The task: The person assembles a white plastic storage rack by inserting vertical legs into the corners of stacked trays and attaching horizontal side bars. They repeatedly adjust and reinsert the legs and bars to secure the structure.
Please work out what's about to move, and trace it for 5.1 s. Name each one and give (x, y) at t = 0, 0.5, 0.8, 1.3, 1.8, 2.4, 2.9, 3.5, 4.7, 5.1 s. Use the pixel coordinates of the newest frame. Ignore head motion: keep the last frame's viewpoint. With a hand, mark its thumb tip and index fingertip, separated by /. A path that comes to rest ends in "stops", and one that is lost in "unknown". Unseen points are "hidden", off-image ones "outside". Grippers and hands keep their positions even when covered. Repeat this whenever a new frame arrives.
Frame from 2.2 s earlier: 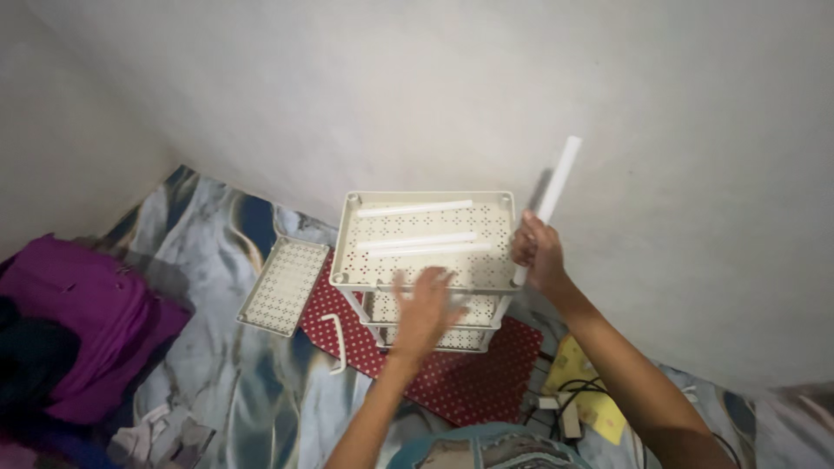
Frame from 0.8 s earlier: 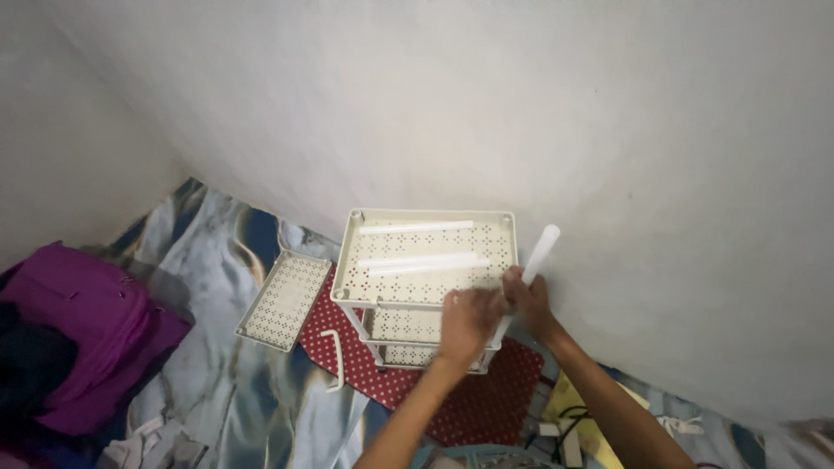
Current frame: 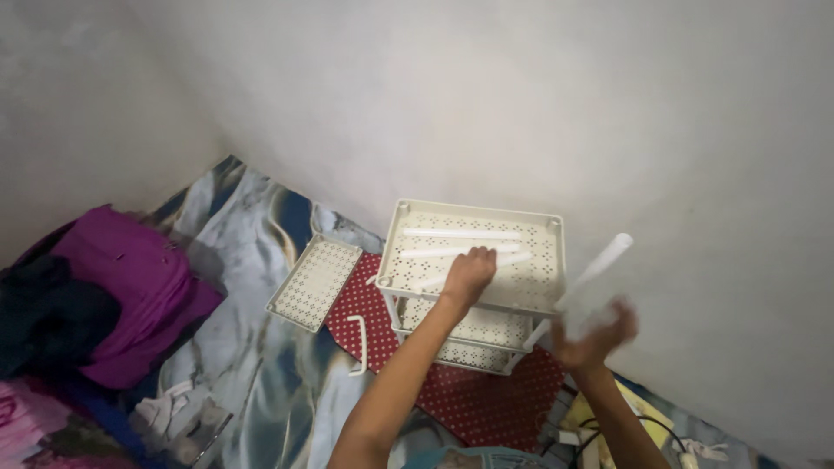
white plastic leg tube: (474, 271) (421, 210) (402, 206) (374, 228) (355, 257) (355, 249) stops
white plastic leg tube: (461, 234) (461, 234) (461, 234) (461, 234) (461, 234) (458, 249) (436, 191) (410, 158) (375, 162) (372, 168)
left hand: (481, 264)/(486, 257) (417, 217)/(413, 192) (382, 286)/(372, 261) (368, 284)/(364, 265) (368, 289)/(364, 272) (356, 254)/(357, 245) (391, 216)/(381, 198) (383, 230)/(379, 207) stops
right hand: (565, 314)/(616, 300) (410, 232)/(402, 216) (387, 218)/(384, 217) (364, 247)/(364, 247) (349, 274)/(356, 258) (449, 253)/(451, 233) (433, 194)/(446, 180) (397, 168)/(416, 155) (371, 182)/(375, 167) (367, 184)/(374, 173)

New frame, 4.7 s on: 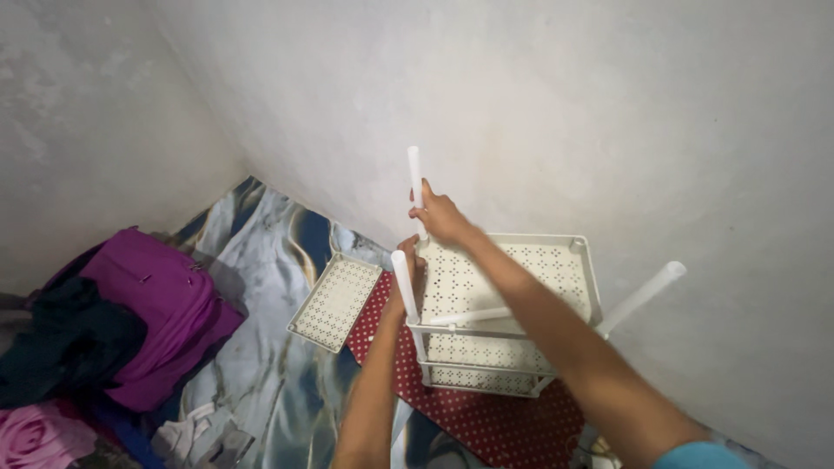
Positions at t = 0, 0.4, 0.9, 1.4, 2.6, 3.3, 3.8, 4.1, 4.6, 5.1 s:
white tiered storage rack: (500, 305) (499, 307) (495, 307) (495, 307) (489, 298) (491, 294) (513, 294) (513, 294) (499, 309) (510, 312)
white plastic leg tube: (480, 315) (480, 315) (490, 284) (499, 293) (640, 181) (609, 186) (602, 196) (595, 218) stops
left hand: (420, 259)/(415, 236) (421, 259)/(416, 236) (414, 256)/(411, 238) (418, 329)/(425, 327) (579, 243)/(571, 221) (572, 237)/(571, 224) (539, 265)/(549, 246) (426, 302)/(371, 278) (413, 316)/(414, 318) (394, 332)/(383, 305)
right hand: (411, 211)/(415, 197) (408, 214)/(415, 203) (474, 288)/(467, 273) (506, 290)/(494, 274) (597, 202)/(600, 200) (581, 215)/(589, 207) (584, 224)/(593, 222) (685, 307)/(641, 276) (626, 330)/(586, 307) (510, 402)/(521, 391)

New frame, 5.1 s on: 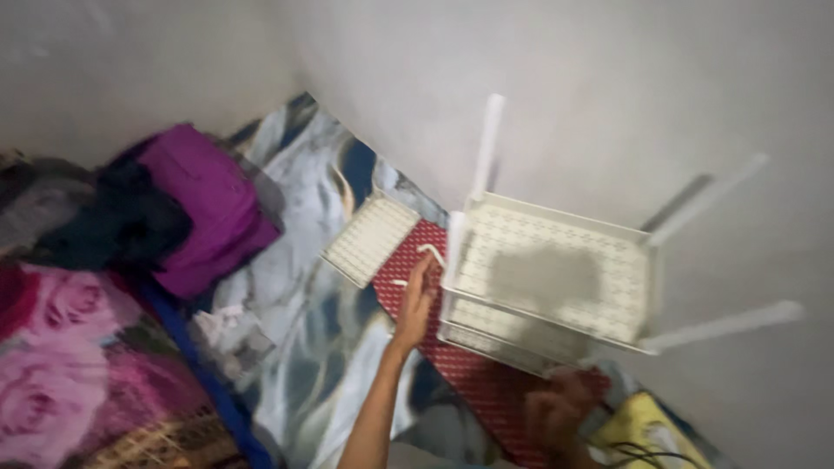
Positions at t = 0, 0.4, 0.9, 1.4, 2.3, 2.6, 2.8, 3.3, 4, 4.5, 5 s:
white tiered storage rack: (550, 287) (550, 287) (550, 287) (550, 287) (550, 287) (550, 287) (550, 287) (550, 287) (550, 287) (550, 287) (558, 304)
white plastic leg tube: (453, 250) (453, 250) (453, 250) (453, 250) (453, 250) (453, 250) (453, 250) (453, 250) (453, 250) (453, 250) (489, 264)
white perforated tray: (370, 238) (370, 238) (370, 238) (363, 232) (265, 200) (409, 107) (594, 135) (666, 196) (659, 204) (665, 208) (667, 212)
left hand: (435, 287)/(428, 258) (361, 295)/(363, 281) (361, 279)/(353, 264) (353, 268)/(352, 266) (150, 265)/(138, 244) (234, 177)/(249, 163) (401, 177)/(404, 174) (525, 210)/(518, 184) (508, 214)/(507, 189) (505, 218)/(510, 192) (501, 252)/(502, 238)
right hand: (539, 383)/(554, 376) (385, 300)/(392, 282) (387, 279)/(384, 266) (374, 281)/(373, 269) (362, 207)/(373, 196) (557, 173)/(597, 119) (786, 193)/(811, 177) outside (809, 271)/(823, 253) (831, 274)/outside (505, 252)/(512, 219)

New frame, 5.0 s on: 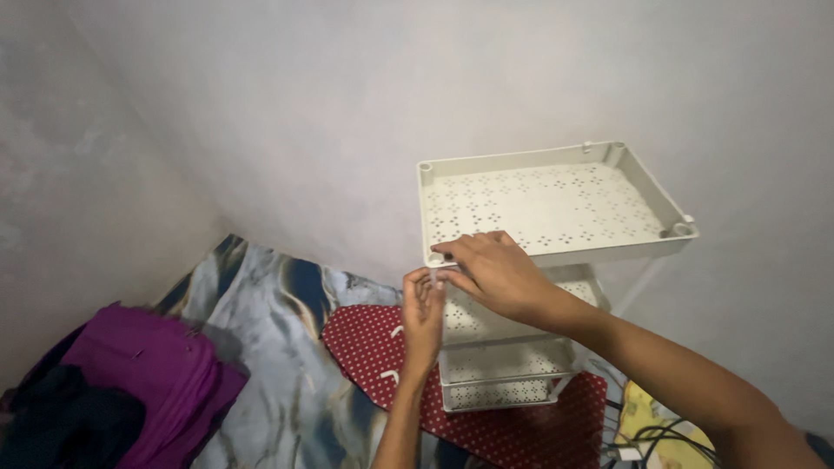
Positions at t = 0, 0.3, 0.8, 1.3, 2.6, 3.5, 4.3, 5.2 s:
white tiered storage rack: (519, 319) (518, 321) (520, 322) (527, 316) (533, 317) (516, 311) (515, 338) (524, 340)
white plastic leg tube: (636, 287) (636, 287) (636, 287) (636, 287) (623, 289) hidden (619, 318) (619, 318)
white plastic leg tube: (437, 297) (438, 300) (438, 300) (406, 284) stops
white plastic leg tube: hidden hidden hidden hidden hidden hidden (438, 244) (453, 286)
white perforated tray: (547, 205) (548, 206) (551, 207) (543, 211) (535, 210) (537, 202) (559, 221) (568, 240)
left hand: (442, 283)/(440, 272) (442, 282)/(439, 274) (437, 280)/(426, 266) (584, 300)/(589, 276) (655, 250)/(686, 205) (426, 194)/(420, 170) (437, 225)/(430, 216) (457, 276)/(451, 253)
right hand: (441, 277)/(438, 250) (443, 273)/(440, 252) (440, 276)/(440, 250) (732, 238)/(727, 222) (661, 259)/(629, 254) (427, 164)/(415, 150) (438, 200)/(420, 200) (458, 247)/(435, 251)

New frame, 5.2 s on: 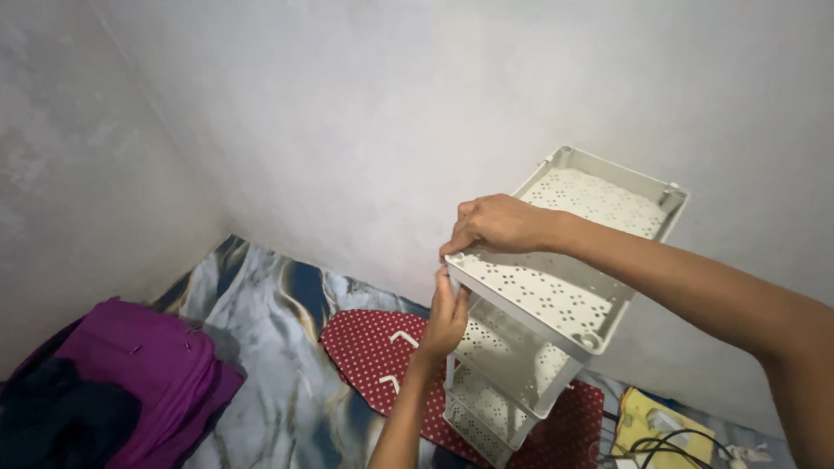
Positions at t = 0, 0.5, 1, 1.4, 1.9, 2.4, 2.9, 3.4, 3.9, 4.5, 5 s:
white tiered storage rack: (528, 345) (530, 332) (528, 307) (519, 307) (527, 312) (537, 318) (534, 325) (540, 322) (499, 339) (514, 328) (500, 328)
white plastic leg tube: (456, 293) (433, 289) (422, 255) hidden hidden hidden hidden hidden hidden hidden hidden
white perforated tray: (571, 248) (553, 238) (544, 204) (533, 219) (529, 225) (505, 233) (494, 236) (531, 226) stops
left hand: (461, 282)/(455, 260) (452, 262)/(445, 230) (431, 221)/(428, 191) (432, 206)/(434, 188) (435, 142)/(425, 119) (653, 187)/(640, 192) (636, 196)/(625, 197) (485, 238)/(479, 187) (417, 362)/(402, 335) (437, 368)/(418, 336) (404, 388)/(397, 360)
right hand: (464, 253)/(440, 256) (590, 168)/(563, 151) (630, 181)/(595, 151) (630, 223)/(626, 209) (664, 195)/(662, 191) (606, 214)/(591, 217) (594, 217)/(587, 207) (606, 228)/(595, 220) (572, 366)/(555, 374) (597, 350)/(583, 352) (450, 427)/(449, 429)

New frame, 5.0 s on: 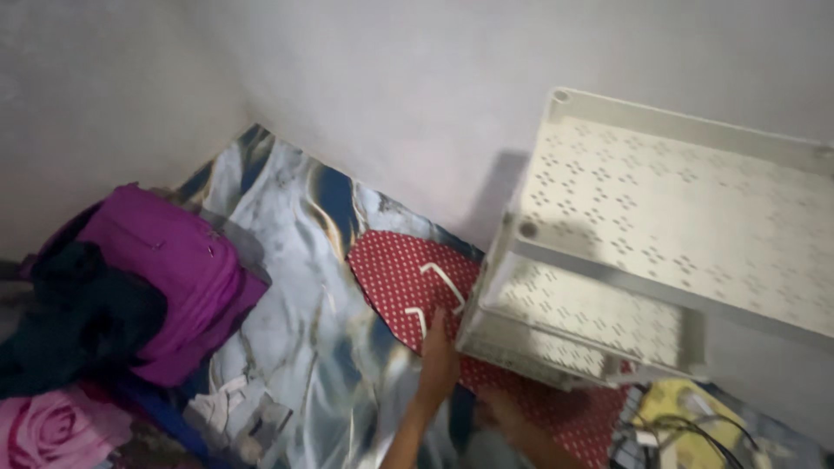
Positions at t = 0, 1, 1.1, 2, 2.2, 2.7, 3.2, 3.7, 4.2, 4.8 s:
white tiered storage rack: (599, 313) (599, 313) (599, 313) (599, 313) (599, 313) (599, 313) (599, 313) (599, 313) (552, 291) (548, 294)
white perforated tray: (697, 208) (697, 208) (697, 208) (697, 208) (697, 208) (697, 208) (697, 208) (697, 208) (735, 194) (722, 196)
white U-shaped handle bar: (422, 324) (411, 338) (408, 339) (733, 130) outside (813, 159) outside outside stops
white U-shaped handle bar: (447, 281) (422, 295) (419, 303) outside outside outside outside outside outside outside
left hand: (445, 342)/(441, 310) (416, 367)/(408, 352) (414, 364)/(406, 348) (631, 252)/(665, 199) (727, 201)/(806, 153) (730, 227)/(749, 182) (736, 236)/(740, 190) outside outside outside
right hand: (485, 384)/(482, 383) (424, 321)/(434, 309) (422, 327)/(432, 316) outside/(817, 303) outside outside outside outside outside outside

